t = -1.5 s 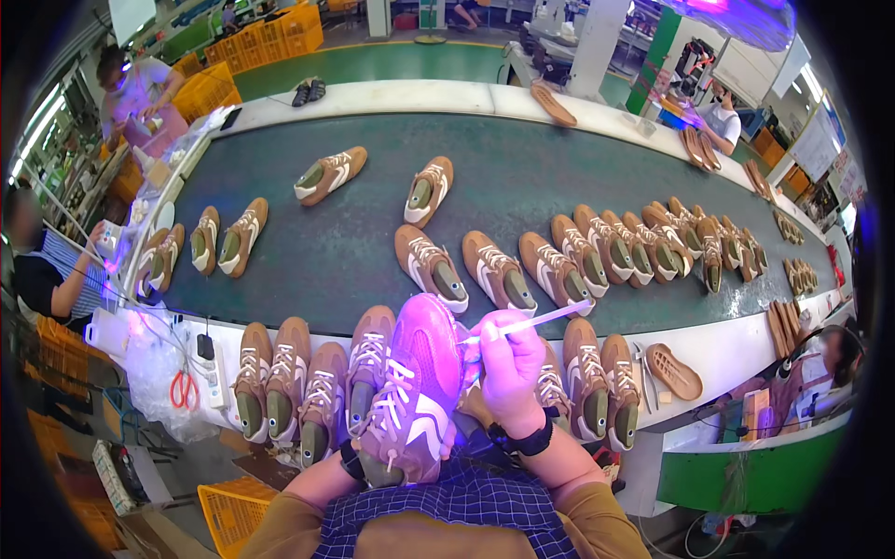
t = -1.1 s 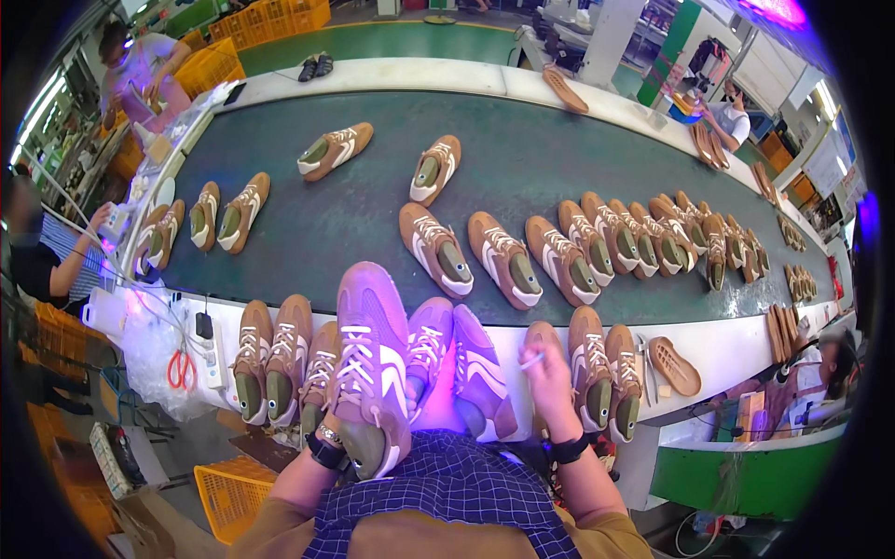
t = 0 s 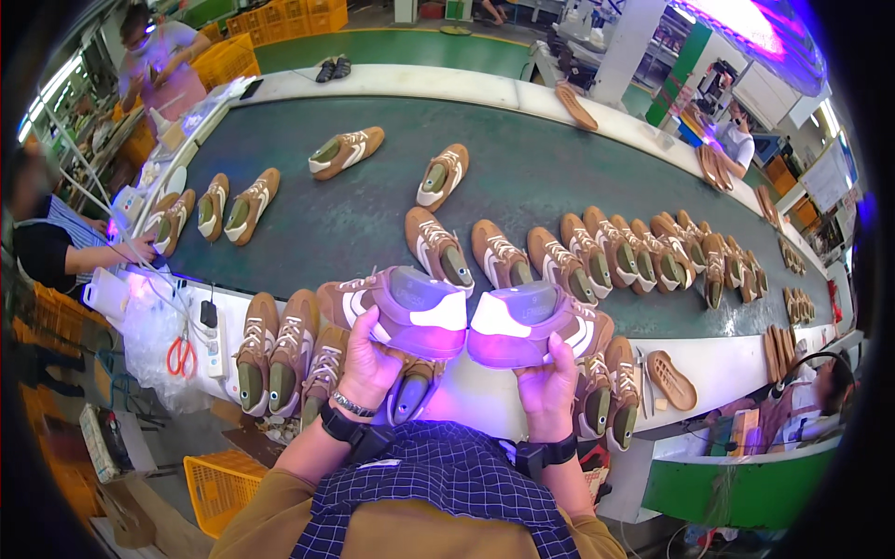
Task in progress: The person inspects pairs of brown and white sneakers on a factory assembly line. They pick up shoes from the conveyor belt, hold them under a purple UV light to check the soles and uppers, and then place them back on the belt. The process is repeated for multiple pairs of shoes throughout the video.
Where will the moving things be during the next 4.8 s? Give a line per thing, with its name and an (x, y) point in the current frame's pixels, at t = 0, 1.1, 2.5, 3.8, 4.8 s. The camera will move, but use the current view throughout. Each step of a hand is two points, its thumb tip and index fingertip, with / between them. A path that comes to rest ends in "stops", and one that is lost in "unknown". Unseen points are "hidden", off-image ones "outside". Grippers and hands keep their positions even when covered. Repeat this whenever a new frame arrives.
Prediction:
brown and white sneaker: (394, 310) (398, 316) (386, 318) (396, 318) (404, 336)
brown and white sneaker: (538, 324) (528, 333) (539, 333) (531, 337) (538, 362)
left hand: (373, 309)/(387, 294) (379, 315)/(394, 301) (374, 319)/(388, 309) (378, 316)/(395, 305) (384, 330)/(400, 312)
right hand: (556, 337)/(545, 317) (544, 343)/(534, 328) (541, 345)/(532, 334) (545, 348)/(533, 335) (548, 373)/(537, 359)

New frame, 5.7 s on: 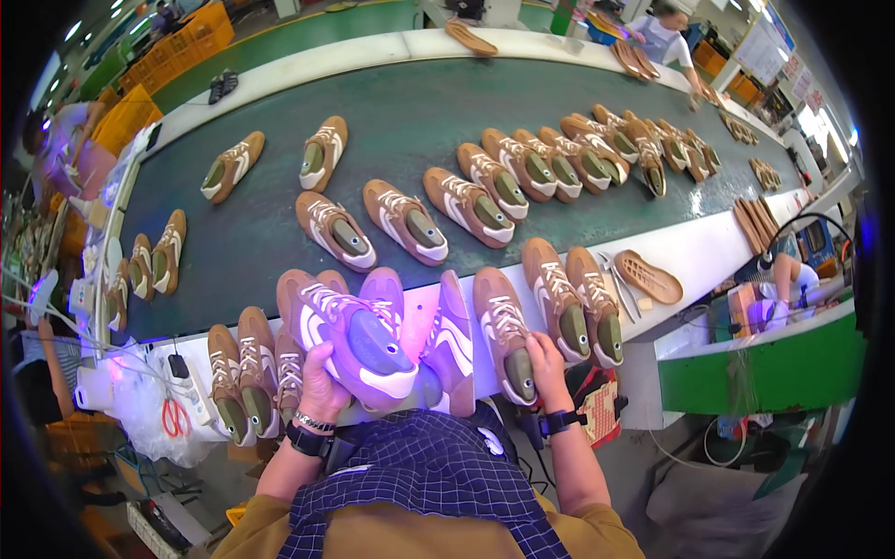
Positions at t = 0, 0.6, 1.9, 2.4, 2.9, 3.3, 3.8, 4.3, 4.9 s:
brown and white sneaker: (347, 338) (357, 337) (330, 316) (338, 314) stops
brown and white sneaker: (503, 333) (482, 339) (483, 293) (489, 292) (492, 295) (486, 290) (488, 291) (505, 283) (499, 285)
left hand: (330, 344)/(343, 320) (340, 343)/(356, 320) (309, 323)/(319, 304) (321, 320)/(332, 302) (325, 320)/(337, 302) (326, 318)/(337, 302) (332, 316)/(343, 301) (332, 320)/(335, 300) (334, 325)/(336, 302)
right hand: (523, 348)/(530, 337) (495, 349)/(492, 339) (500, 294)/(481, 282) (503, 294)/(485, 284) (504, 294)/(485, 284) (503, 289)/(484, 281) (505, 289)/(485, 284) (517, 284)/(498, 275) (518, 285)/(499, 277)

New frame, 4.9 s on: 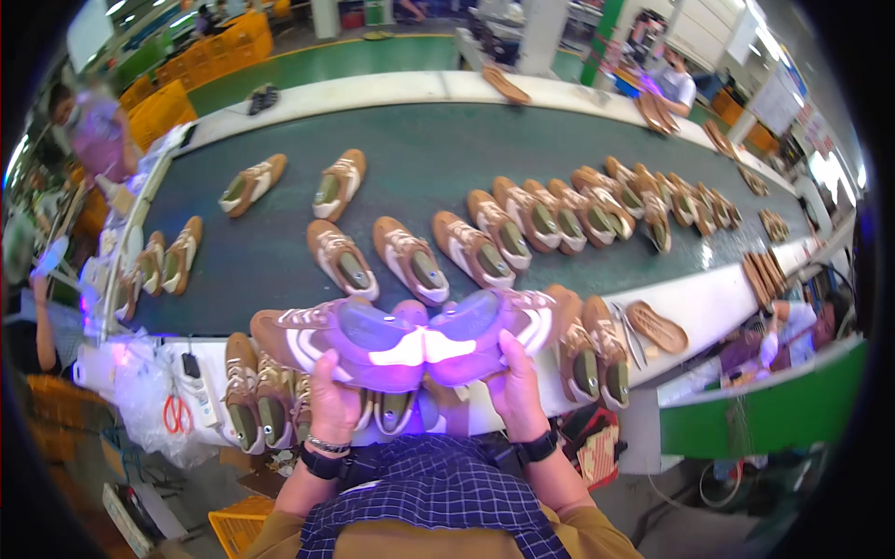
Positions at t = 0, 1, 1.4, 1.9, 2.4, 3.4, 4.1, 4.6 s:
brown and white sneaker: (343, 342) (369, 355) (370, 361) (384, 364) (387, 365) (396, 359) (363, 331) (364, 334)
brown and white sneaker: (489, 333) (505, 382) stops
brown and white sneaker: (572, 345) (572, 345) (572, 345) (542, 356) (550, 353) (481, 347) (509, 320) (509, 322)
left hand: (333, 354)/(338, 333) (349, 352)/(364, 331) (356, 357)/(371, 335) (368, 364)/(377, 341) (371, 374)/(388, 349) (348, 393)/(401, 351) (331, 337)/(342, 313) (337, 339)/(349, 320)
right hand: (506, 335)/(490, 325) (634, 372)/(643, 367) (617, 358)/(635, 344) (573, 365)/(584, 354) (561, 369)/(558, 359) (521, 353)/(463, 356) (538, 323)/(513, 309) (536, 328)/(512, 316)

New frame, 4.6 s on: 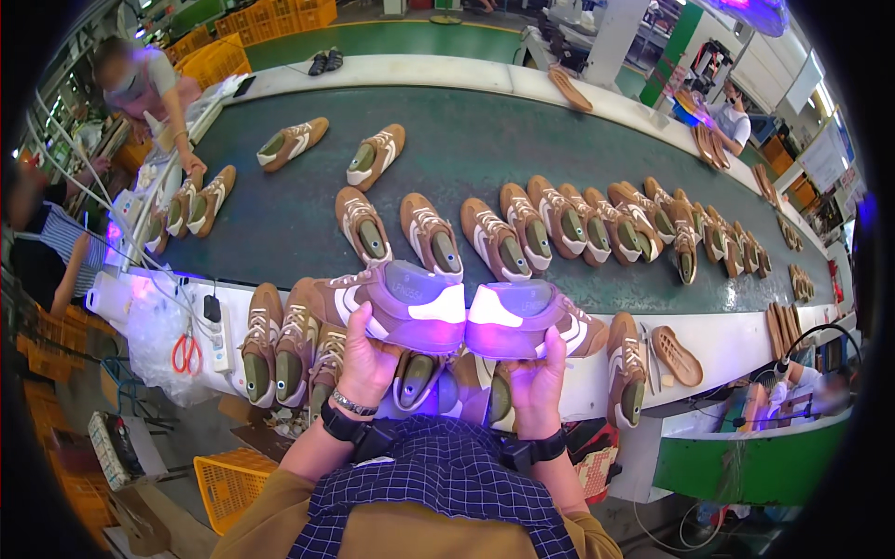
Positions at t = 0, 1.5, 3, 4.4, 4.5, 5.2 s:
brown and white sneaker: (393, 305) (367, 327) (253, 196) stops
brown and white sneaker: (533, 319) (492, 334) (438, 147) stops
brown and white sneaker: (364, 225) (364, 225) (332, 330) (425, 322) stops
brown and white sneaker: (375, 157) (375, 157) (375, 157) (492, 315) (498, 315) (519, 327)
left hand: (368, 304)/(382, 289) (340, 319)/(367, 306) (287, 315)/(330, 307) (380, 343)/(418, 334) (383, 343)/(423, 334) (389, 351)/(433, 341)
right hand: (557, 330)/(536, 314) (511, 333)/(489, 319) (357, 169)/(370, 172) (535, 359)/(513, 316) (539, 362)/(517, 318) (562, 388)/(528, 334)

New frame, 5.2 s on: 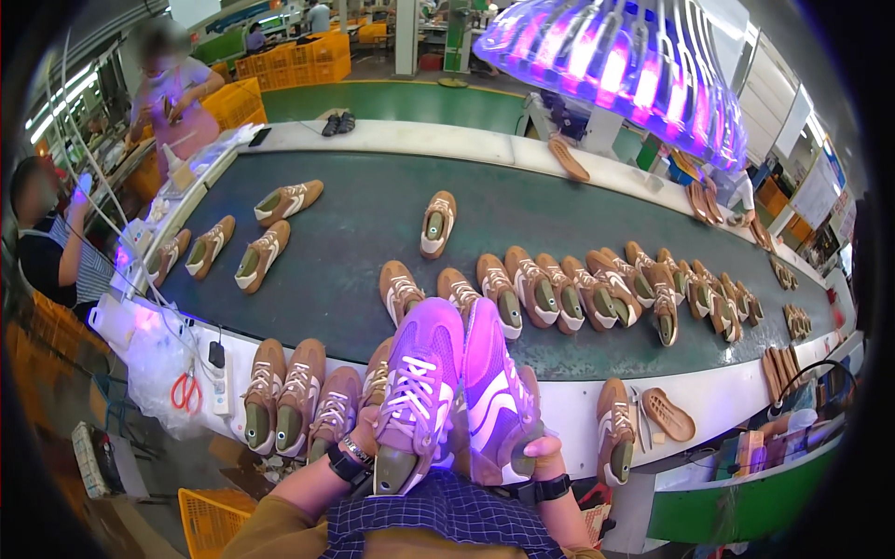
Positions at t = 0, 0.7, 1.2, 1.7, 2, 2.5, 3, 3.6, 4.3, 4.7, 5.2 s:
brown and white sneaker: (417, 391) (415, 387) (388, 353) (387, 359) (385, 360) (384, 365) (375, 368) (351, 334) (275, 272) stops
brown and white sneaker: (496, 395) (472, 394) (531, 350) (511, 365) (509, 365) (507, 369) (513, 371) (473, 396) (343, 198) stops
brown and white sneaker: (401, 291) (401, 291) (401, 291) (401, 291) (401, 291) (401, 291) (401, 291) (401, 291) (398, 303) (403, 288) (388, 332)
left hand: (376, 412)/(418, 405) (384, 393)/(416, 391) (361, 362)/(396, 347) (369, 364)/(376, 349) (370, 363)/(380, 353) (371, 366)/(382, 357) (368, 368)/(376, 356) (333, 330)/(365, 321) (305, 370)/(324, 364) (337, 381)/(356, 377) (360, 359)/(381, 341)
right hand: (533, 450)/(505, 402) (501, 412)/(476, 396) (567, 373)/(520, 341) (526, 372)/(512, 362) (519, 373)/(507, 362) (513, 376)/(501, 367) (512, 381)/(507, 369) (507, 405)/(480, 387) (400, 312)/(420, 302) (412, 293)/(414, 290) (422, 366)/(417, 341)

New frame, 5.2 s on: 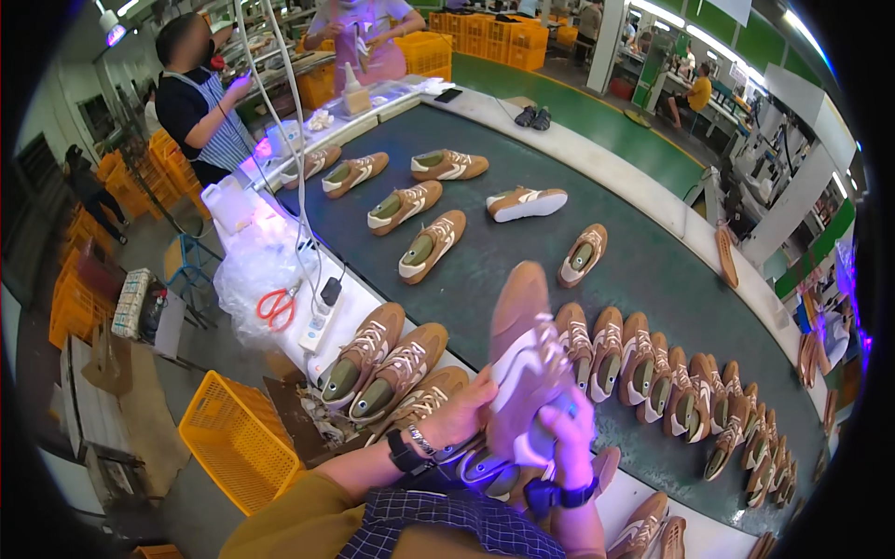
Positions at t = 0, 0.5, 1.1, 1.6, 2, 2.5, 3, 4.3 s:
brown and white sneaker: (526, 363) (450, 401) (445, 405) (444, 406) (450, 405) (509, 421) (504, 429) (509, 389)
brown and white sneaker: (606, 352) (606, 352) (606, 352) (604, 348) (616, 356) (587, 433) (573, 453) (617, 452)
left hand: (493, 380)/(513, 367) (433, 389)/(466, 394) (426, 391)/(453, 391) (424, 394)/(451, 396) (429, 394)/(456, 395) (483, 412)/(521, 418) (479, 426)/(514, 429) (496, 384)/(510, 376)
right hand: (546, 416)/(549, 387) (577, 431)/(583, 421) (559, 363)/(581, 359) (597, 359)/(617, 357) (627, 367)/(626, 363) (624, 464)/(588, 440) (593, 501)/(578, 454) (636, 465)/(629, 451)

